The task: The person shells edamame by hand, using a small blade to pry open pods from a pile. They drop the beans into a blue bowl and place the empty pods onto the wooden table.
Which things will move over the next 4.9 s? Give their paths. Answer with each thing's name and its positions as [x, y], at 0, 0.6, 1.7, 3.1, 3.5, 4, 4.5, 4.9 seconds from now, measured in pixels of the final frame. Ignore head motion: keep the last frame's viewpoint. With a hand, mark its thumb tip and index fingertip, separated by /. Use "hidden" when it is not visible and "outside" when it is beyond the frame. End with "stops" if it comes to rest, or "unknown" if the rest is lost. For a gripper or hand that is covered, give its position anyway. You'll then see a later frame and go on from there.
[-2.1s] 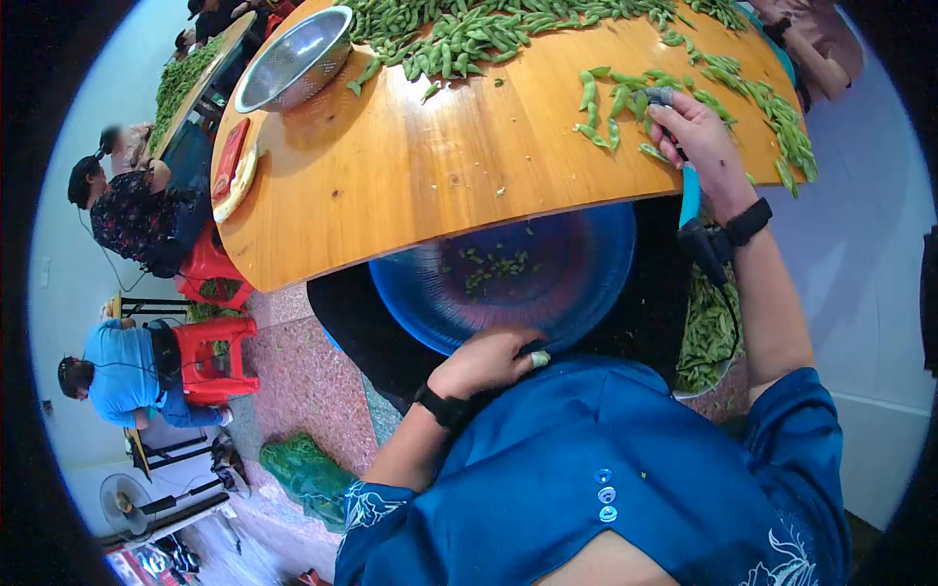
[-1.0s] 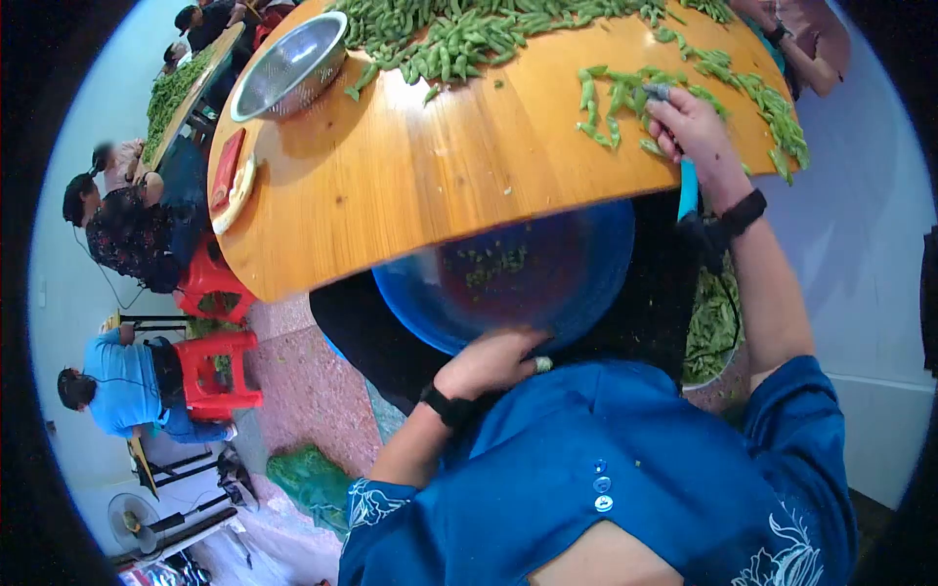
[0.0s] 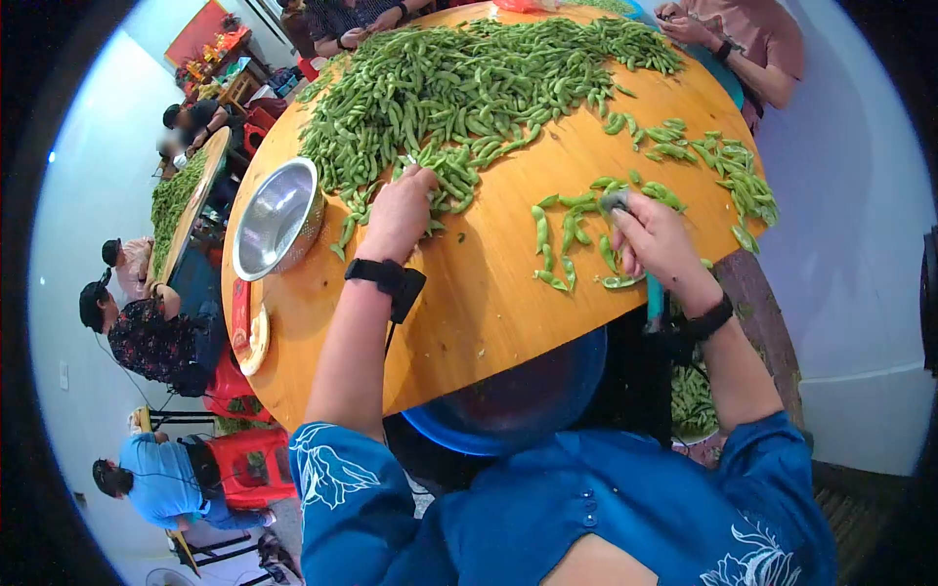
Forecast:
small knife with teal handle: [654, 281] [570, 330] [559, 335] [619, 320] [625, 339] [602, 363] [584, 368] [577, 357]
green edamame pod: hidden [488, 264] [490, 277] [562, 250] hidden hidden hidden hidden
left hand: [420, 194]/[429, 186] [483, 277]/[486, 253] [464, 272]/[478, 266] [474, 304]/[476, 296] [511, 302]/[515, 286] [520, 315]/[523, 277] [508, 318]/[507, 282] [501, 318]/[505, 284]
right hand: [618, 220]/[603, 216] [508, 282]/[502, 293] [513, 275]/[498, 275] [571, 254]/[581, 262] [579, 281]/[562, 271] [543, 310]/[542, 326] [527, 313]/[519, 324] [521, 308]/[515, 315]

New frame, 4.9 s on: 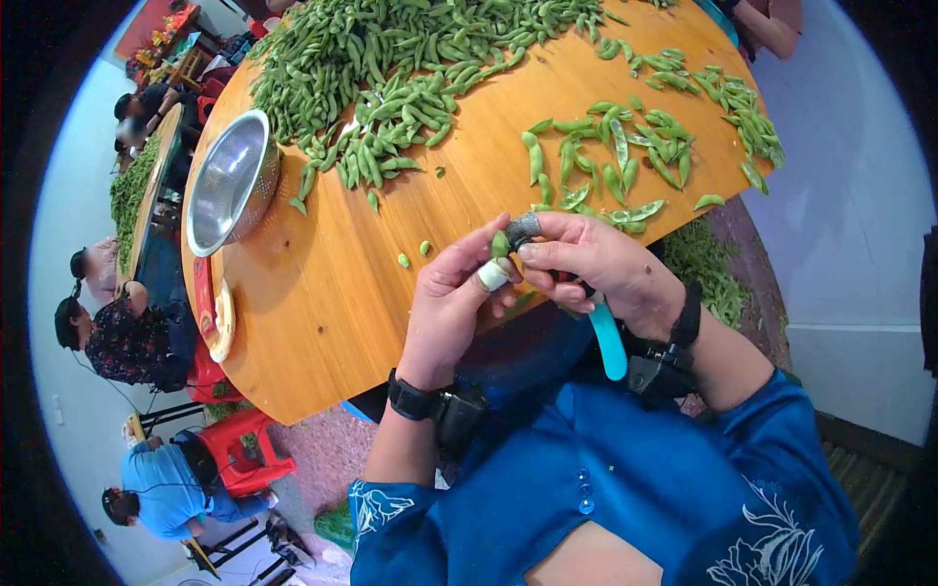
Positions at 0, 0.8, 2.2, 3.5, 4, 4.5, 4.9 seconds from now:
small knife with teal handle: [598, 308] [573, 309] [596, 283] [553, 237] [589, 183] [568, 247] [531, 285]
green edamame pod: [500, 245] [476, 238] [494, 223] [504, 227] [549, 188] hidden hidden
green edamame pod: [515, 305] [515, 305] [515, 305] [515, 305] [515, 305] [514, 305] [484, 266]
left hand: [499, 263]/[499, 222] [474, 250]/[480, 220] [460, 228]/[476, 220] [461, 250]/[472, 235] [457, 272]/[459, 253] [501, 312]/[503, 290] [494, 272]/[491, 259]
right hand: [527, 250]/[518, 259] [507, 248]/[497, 264] [529, 213]/[521, 207] [529, 235]/[551, 234] [558, 202]/[559, 207] [566, 261]/[540, 240] [523, 296]/[525, 287]

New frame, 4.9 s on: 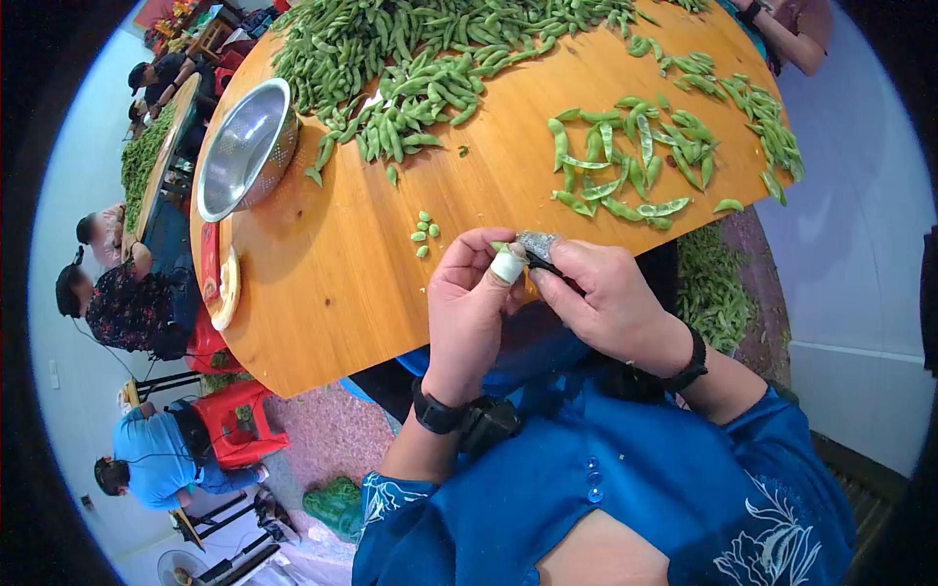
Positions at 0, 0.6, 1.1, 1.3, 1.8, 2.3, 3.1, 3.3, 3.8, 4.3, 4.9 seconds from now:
small knife with teal handle: [551, 270] [545, 260] [554, 263] [551, 265] [602, 335] [609, 338] [591, 331] [584, 321] [589, 332] [556, 273] [590, 221]
green edamame pod: [503, 248] [500, 251] [516, 258] [513, 260] [509, 259] [502, 247] [494, 247] [491, 244] [499, 258] [502, 256] [527, 228]
left hand: [514, 253]/[512, 240] [498, 267]/[494, 217] [515, 272]/[515, 229] [516, 274]/[514, 235] [508, 274]/[511, 234] [498, 264]/[500, 218] [491, 266]/[499, 222] [495, 263]/[502, 221] [490, 260]/[502, 235] [485, 253]/[502, 237] [485, 261]/[504, 238]
right hand: [543, 280]/[545, 271] [538, 273]/[540, 282] [542, 277]/[530, 282] [538, 279]/[525, 281] [533, 270]/[524, 282] [530, 272]/[525, 291] [520, 263]/[505, 271] [518, 258]/[504, 264] [519, 268]/[501, 270] [535, 273]/[516, 259] [570, 224]/[553, 202]

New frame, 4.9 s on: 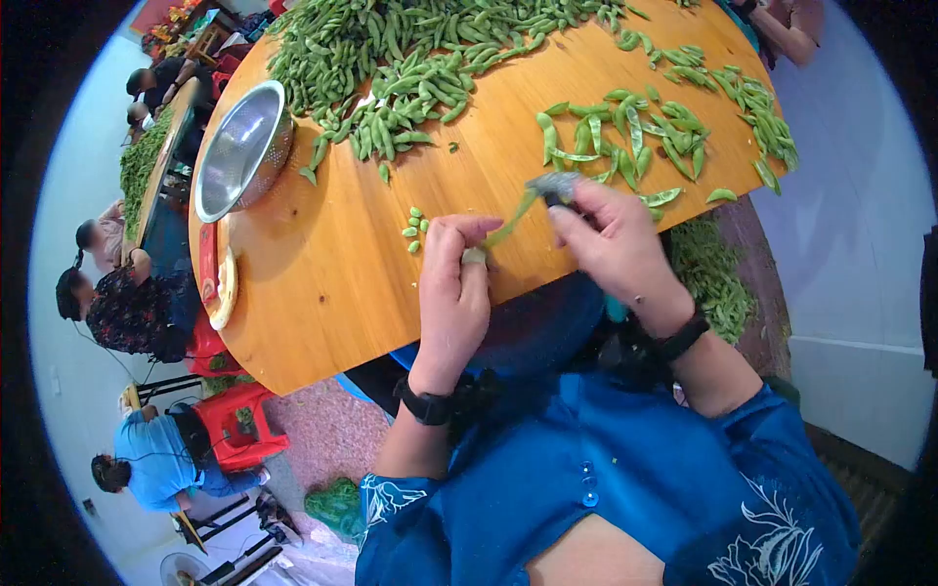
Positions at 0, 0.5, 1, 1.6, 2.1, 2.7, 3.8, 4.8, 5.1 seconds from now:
small knife with teal handle: [577, 211] [646, 167] [639, 174] [553, 179] [550, 260] [550, 270] [557, 270] [690, 231] [627, 159]
green edamame pod: [513, 218] [584, 155] hidden hidden hidden hidden hidden hidden hidden
green edamame pod: hidden hidden hidden [469, 159] [458, 178] [465, 181] [457, 177] hidden hidden
left hand: [473, 253]/[492, 230] [461, 267]/[470, 237] [417, 169]/[418, 139] [460, 175]/[475, 151] [460, 200]/[470, 159] [463, 208]/[476, 166] [461, 189]/[480, 159] [426, 205]/[417, 193] [390, 149]/[376, 150]
right hand: [558, 214]/[541, 193] [628, 165]/[614, 145] [628, 179]/[613, 165] [532, 181]/[519, 187] [482, 195]/[473, 205] [484, 202]/[476, 213] [484, 190]/[465, 182] [645, 147]/[638, 136] [617, 163]/[603, 147]

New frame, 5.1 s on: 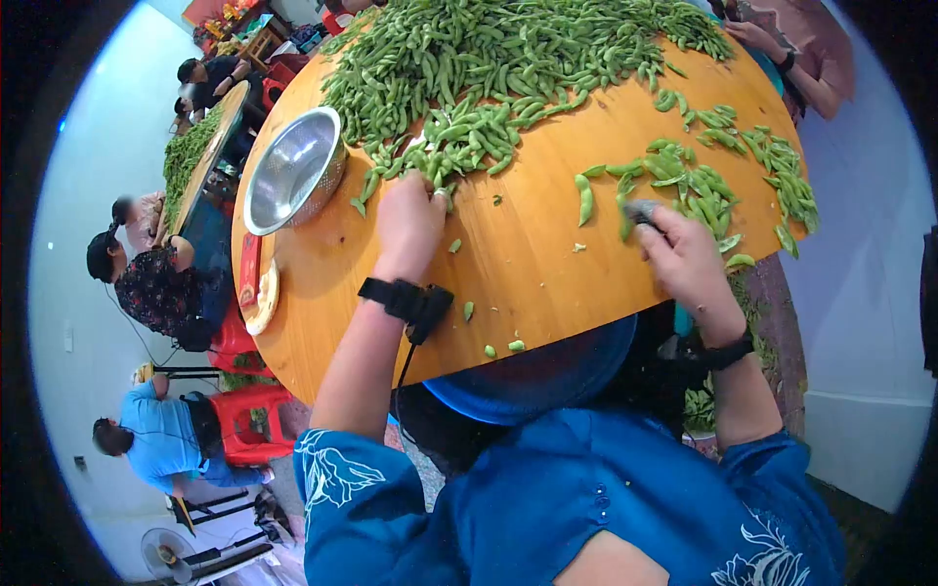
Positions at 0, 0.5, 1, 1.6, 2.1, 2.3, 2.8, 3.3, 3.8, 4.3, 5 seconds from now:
small knife with teal handle: [654, 227] [586, 301] [576, 297] [592, 279] [565, 306] [560, 305] [581, 289] [609, 295] [659, 343] [596, 300] [610, 346]
green edamame pod: hidden [512, 214] [510, 216] [506, 220] [492, 222] [488, 229] [511, 209] [601, 212] stops
green edamame pod: hidden hidden hidden [574, 299] [574, 299] [574, 299] [574, 299] [579, 298] [570, 275] [554, 288] [528, 271]
left hand: [439, 194]/[426, 194] [513, 238]/[512, 199] [510, 237]/[511, 201] [488, 228]/[513, 195] [485, 229]/[502, 218] [475, 233]/[498, 222] [479, 239]/[500, 247] [514, 314]/[519, 302] [563, 286]/[567, 272] [552, 303]/[554, 267] [518, 282]/[528, 257]
right hand: [644, 231]/[633, 214] [533, 237]/[520, 246] [527, 230]/[512, 234] [538, 223]/[527, 232] [505, 238]/[492, 242] [501, 238]/[485, 240] [537, 215]/[520, 217] [603, 292]/[598, 273] [613, 289]/[602, 292] [580, 311]/[576, 324] [559, 287]/[539, 284]

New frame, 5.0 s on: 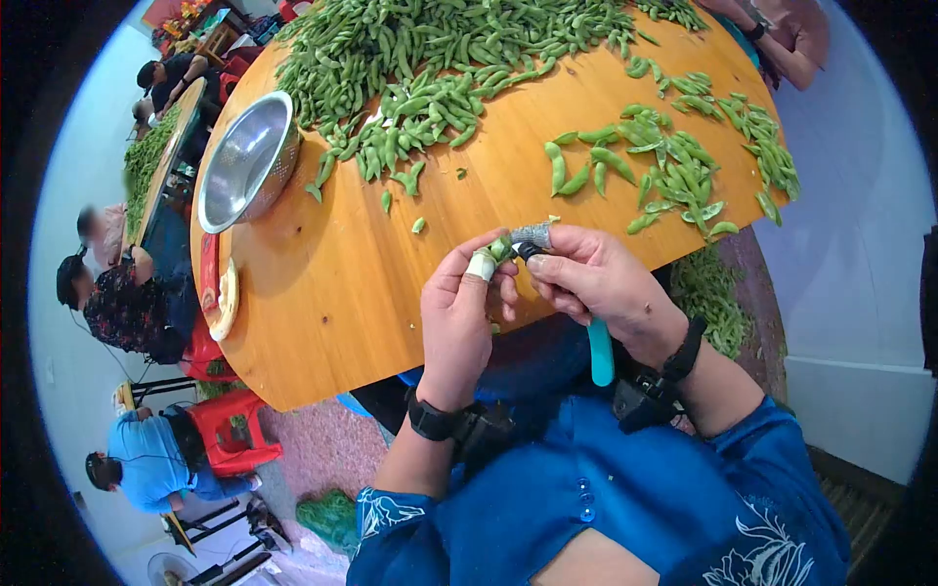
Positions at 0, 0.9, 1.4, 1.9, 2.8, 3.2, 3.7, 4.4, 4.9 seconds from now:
small knife with teal handle: [596, 325] [627, 202] [562, 203] [567, 259] [551, 262] [553, 259] [573, 269] [563, 283] [528, 224]
green edamame pod: hidden hidden [443, 176] [475, 190] [470, 192] [462, 190] [472, 192] [480, 210] [495, 226]
left hand: [490, 260]/[499, 232] [407, 231]/[417, 209] [440, 192]/[445, 184] [469, 210]/[479, 171] [467, 213]/[482, 185] [451, 194]/[476, 175] [435, 182]/[452, 174] [470, 211]/[483, 183] [493, 233]/[493, 225]
right hand: [537, 263]/[514, 261] [622, 202]/[622, 194] [542, 203]/[524, 203] [501, 201]/[491, 211] [496, 203]/[484, 205] [493, 200]/[478, 202] [531, 191]/[514, 177] [493, 219]/[503, 224] [506, 229]/[525, 232]

